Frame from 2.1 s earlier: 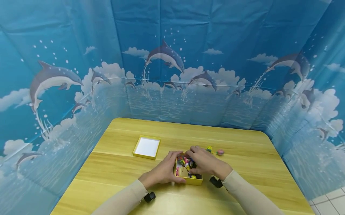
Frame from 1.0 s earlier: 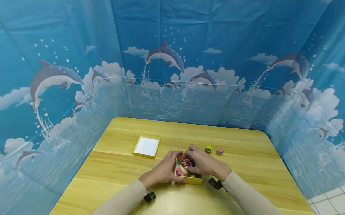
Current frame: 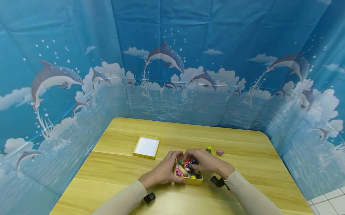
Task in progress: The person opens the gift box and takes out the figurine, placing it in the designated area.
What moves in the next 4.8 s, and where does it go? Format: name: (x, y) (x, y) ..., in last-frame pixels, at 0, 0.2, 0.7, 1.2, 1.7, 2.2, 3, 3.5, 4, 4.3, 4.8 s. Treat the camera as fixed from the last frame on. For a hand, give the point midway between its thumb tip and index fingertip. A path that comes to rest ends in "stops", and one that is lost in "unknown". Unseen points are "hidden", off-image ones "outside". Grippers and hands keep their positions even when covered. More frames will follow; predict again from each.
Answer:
small red and white figurine: (187, 162) (187, 162) (188, 162) (189, 163) (189, 161) (190, 157) (196, 154) (199, 150) (203, 149) (207, 149) (216, 149)
right hand: (191, 163) (192, 163) (192, 162) (193, 163) (192, 163) (193, 158) (199, 152) (203, 149) (208, 148) (212, 147) (221, 147)

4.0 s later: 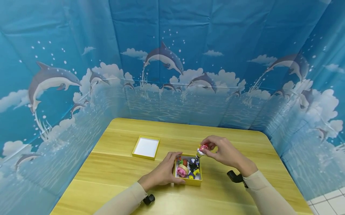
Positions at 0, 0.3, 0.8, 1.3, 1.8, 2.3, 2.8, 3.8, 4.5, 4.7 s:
small red and white figurine: (203, 150) (207, 150) (216, 150) (224, 150) (232, 150) stops
right hand: (207, 149) (211, 148) (221, 148) (229, 148) (236, 148) (236, 149) (237, 149) (236, 148) (221, 152) (212, 156)

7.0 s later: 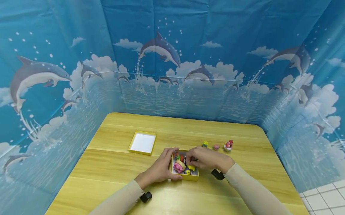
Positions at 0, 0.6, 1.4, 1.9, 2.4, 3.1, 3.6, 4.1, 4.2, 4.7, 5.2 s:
black and yellow figurine with pointed ears: (191, 167) (192, 165) (191, 161) (191, 160) (192, 159) (194, 158) (197, 157) (203, 156) (205, 156) (211, 158) (220, 160)
right hand: (194, 165) (194, 169) (195, 163) (194, 159) (197, 158) (199, 158) (199, 157) (207, 156) (208, 156) (213, 158) (223, 160)

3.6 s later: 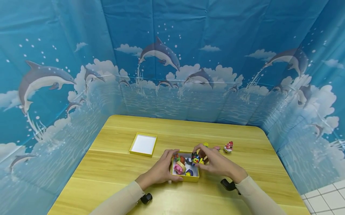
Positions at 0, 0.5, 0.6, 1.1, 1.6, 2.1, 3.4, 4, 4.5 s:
black and yellow figurine with pointed ears: (197, 159) (204, 158) (205, 158) (211, 160) (221, 162) (233, 162) (242, 149) stops
right hand: (199, 159) (207, 158) (208, 158) (213, 160) (224, 162) (235, 161) (246, 149) (245, 149) (244, 148)

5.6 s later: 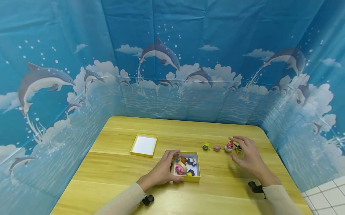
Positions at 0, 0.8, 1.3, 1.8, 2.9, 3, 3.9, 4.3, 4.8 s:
right hand: (235, 147) (207, 156) (194, 162) (186, 165) (183, 169) (183, 169) (187, 169) (188, 167) (190, 164)

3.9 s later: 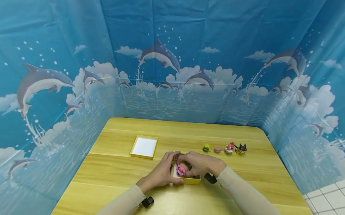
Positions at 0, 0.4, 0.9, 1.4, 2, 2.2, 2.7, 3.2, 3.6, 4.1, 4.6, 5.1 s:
pink bear figurine with tan base: (182, 170) (183, 168) (185, 166) (187, 165) (189, 165) (191, 165) (193, 164) (194, 164) (196, 164) (200, 164) (205, 163) (208, 162)
right hand: (187, 171) (189, 169) (190, 166) (191, 165) (194, 166) (196, 166) (199, 166) (200, 167) (202, 167) (201, 164) (205, 163) (209, 163)

